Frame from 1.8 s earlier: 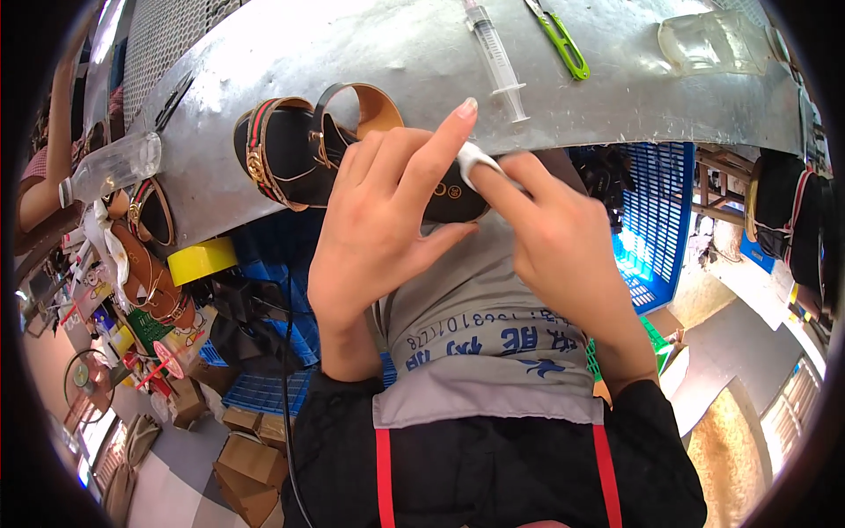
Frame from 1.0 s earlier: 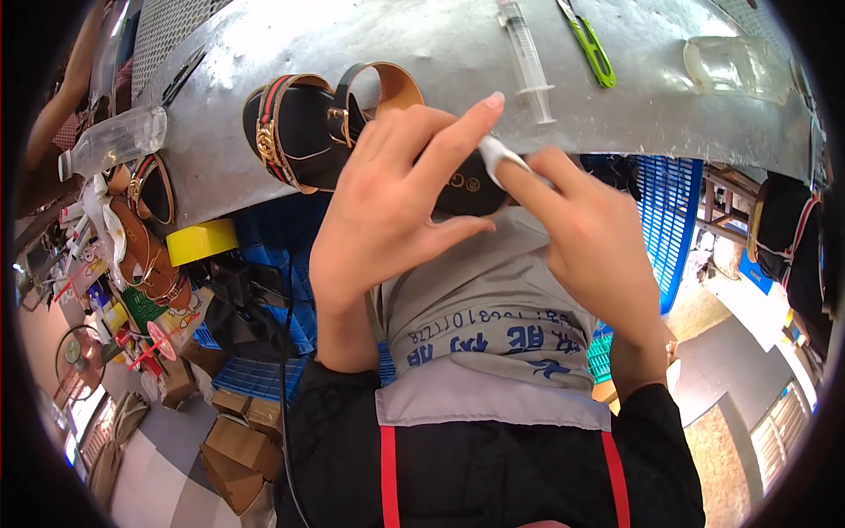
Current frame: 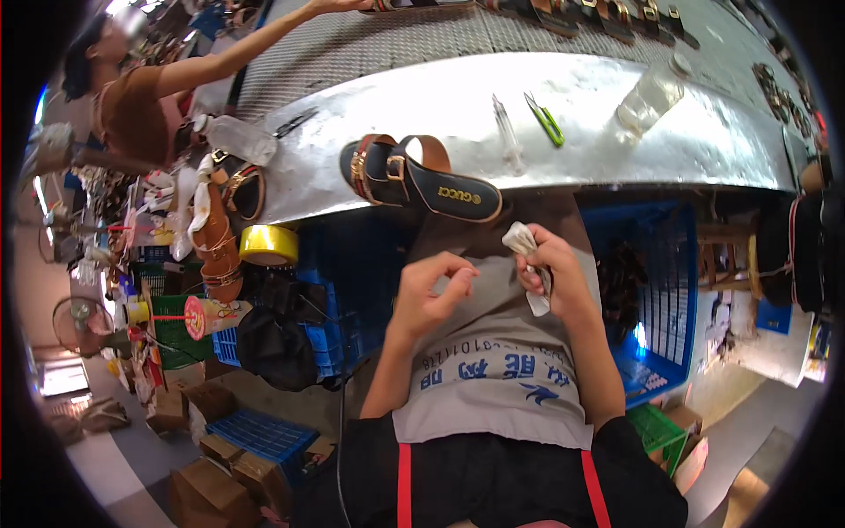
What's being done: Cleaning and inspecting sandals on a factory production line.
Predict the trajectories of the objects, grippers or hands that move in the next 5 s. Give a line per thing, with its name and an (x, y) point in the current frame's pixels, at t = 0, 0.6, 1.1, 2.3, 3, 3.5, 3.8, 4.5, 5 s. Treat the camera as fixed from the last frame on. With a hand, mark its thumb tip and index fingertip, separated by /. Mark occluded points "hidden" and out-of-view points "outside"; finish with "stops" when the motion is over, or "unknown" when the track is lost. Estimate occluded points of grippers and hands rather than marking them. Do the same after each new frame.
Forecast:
white cleaning cloth: (524, 251) (543, 274) (536, 269) (546, 268) (529, 213) (575, 201) hidden hidden hidden
black sandal with gold buckle: (420, 178) (413, 181) outside hidden hidden hidden hidden hidden hidden
black sandal with gold buckle: hidden (513, 1) (513, 1) (444, 15) (445, 68) (588, 201) (552, 253) (524, 250) (552, 249)
left hand: (467, 273)/(470, 276) (451, 214)/(472, 223) outside/(414, 1) (441, 23)/(424, 22) (442, 136)/(434, 114) (403, 247)/(423, 206) (480, 343)/(509, 313) (468, 247)/(496, 242) (523, 218)/(541, 215)
right hand: (531, 260)/(515, 242) (548, 240)/(542, 232) (541, 244)/(534, 238) (552, 233)/(548, 223) (500, 233)/(515, 201) (574, 241)/(578, 219) (550, 218)/(546, 212) (529, 216)/(509, 225) (537, 208)/(527, 222)

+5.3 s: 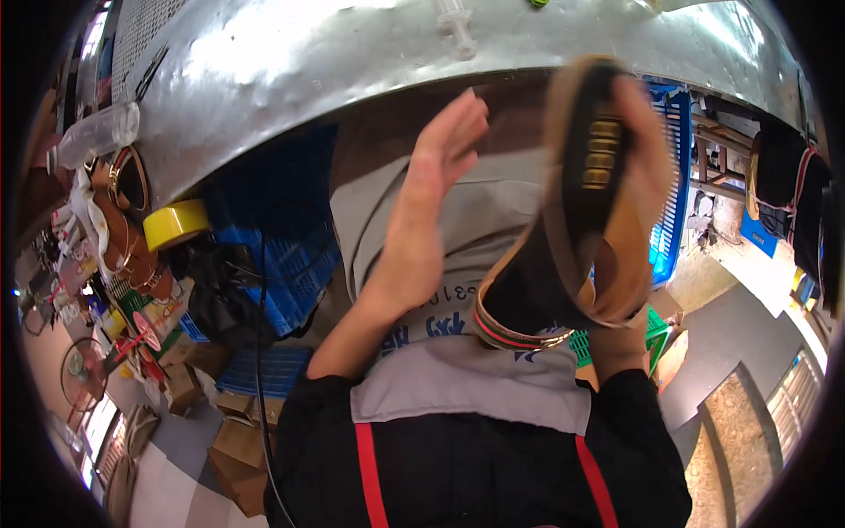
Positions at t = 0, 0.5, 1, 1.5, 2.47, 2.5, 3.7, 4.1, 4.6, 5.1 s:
white cleaning cloth: hidden hidden hidden hidden (479, 268) (491, 256) (509, 173) (532, 95) outside hidden
black sandal with gold buckle: (574, 218) (473, 216) (416, 154) hidden hidden hidden hidden hidden hidden hidden
black sandal with gold buckle: hidden hidden hidden outside (437, 228) (437, 224) outside hidden hidden hidden
black sandal with gold buckle: hidden hidden hidden hidden hidden hidden hidden hidden outside (399, 32)
left hand: (416, 152)/(465, 102) (429, 182)/(415, 135) (265, 171)/(335, 118) (257, 89)/(306, 79) (378, 169)/(401, 111) (380, 169)/(401, 113) outside (312, 20)/(321, 7) (352, 74)/(341, 46) (242, 90)/(312, 31)
right hand: (608, 122)/(614, 81) (574, 308)/(563, 286) (517, 286)/(495, 269) outside (509, 278)/(491, 262) (512, 278)/(502, 255) (522, 132)/(494, 162) (543, 78)/(518, 84) unknown

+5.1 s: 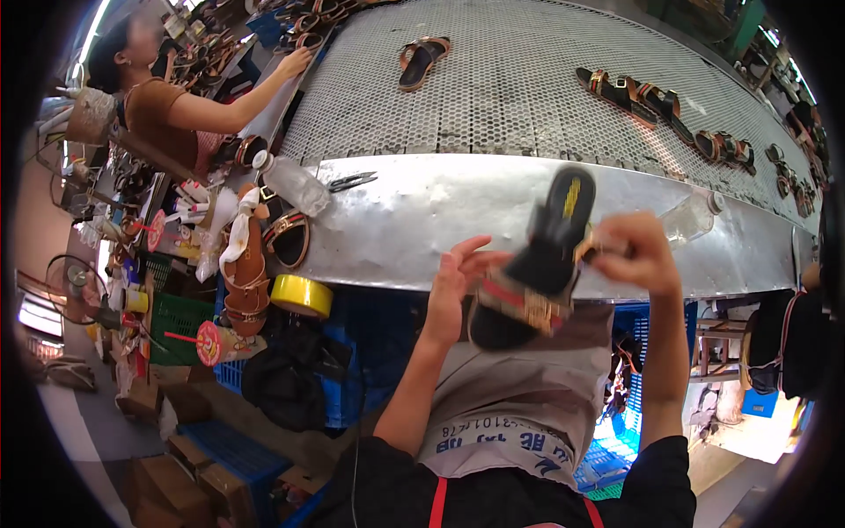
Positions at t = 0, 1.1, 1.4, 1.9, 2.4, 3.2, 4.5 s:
white cleaning cloth: hidden (564, 351) (545, 351) hidden hidden hidden hidden
black sandal with gold buckle: (539, 264) (513, 372) (521, 357) (525, 359) (514, 370) (528, 331) (425, 74)
black sandal with gold buckle: (617, 95) hidden hidden hidden hidden hidden (534, 67)
left hand: (445, 252)/(488, 238) (519, 327)/(531, 311) (516, 325)/(533, 314) (511, 311)/(535, 313) (516, 301)/(534, 316) (465, 272)/(523, 267) (465, 246)/(456, 233)
right hand: (591, 261)/(587, 242) (563, 358)/(564, 350) (548, 345)/(535, 343) (533, 326)/(514, 330) (538, 324)/(513, 333) (514, 439)/(510, 420) (538, 81)/(546, 84)

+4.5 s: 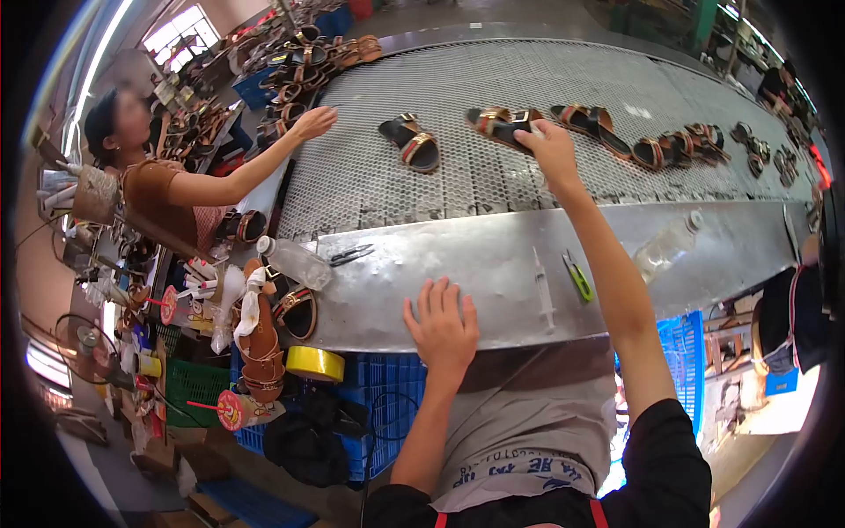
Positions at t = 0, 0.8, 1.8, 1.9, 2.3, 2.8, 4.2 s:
black sandal with gold buckle: (508, 128) (519, 411) (523, 419) (524, 417) (503, 440) (536, 421) (397, 107)
black sandal with gold buckle: (591, 128) hidden hidden hidden hidden hidden (530, 119)
left hand: (464, 303)/(455, 291) (494, 348)/(538, 343) (501, 357)/(543, 351) (502, 359)/(544, 353) (426, 369)/(447, 374) (505, 407)/(520, 398) (490, 383)/(517, 394)
right hand: (517, 134)/(525, 134) (558, 439)/(552, 425) (546, 465)/(543, 440) (537, 473)/(536, 450) (580, 435)/(581, 419) (554, 381)/(556, 371) (533, 135)/(545, 141)

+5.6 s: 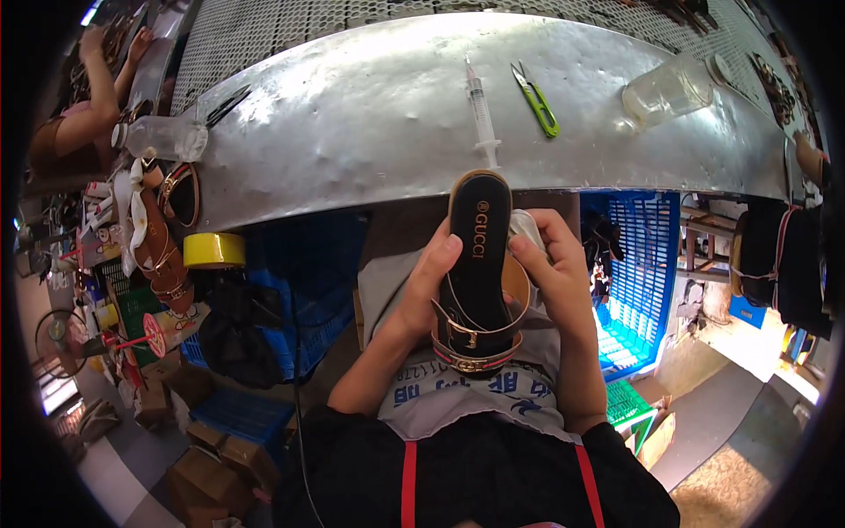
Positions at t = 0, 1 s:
white cleaning cloth: (526, 231) (476, 293)
left hand: (456, 236)/(485, 210) (456, 260)/(488, 221)
right hand: (517, 239)/(516, 221) (516, 298)/(497, 291)

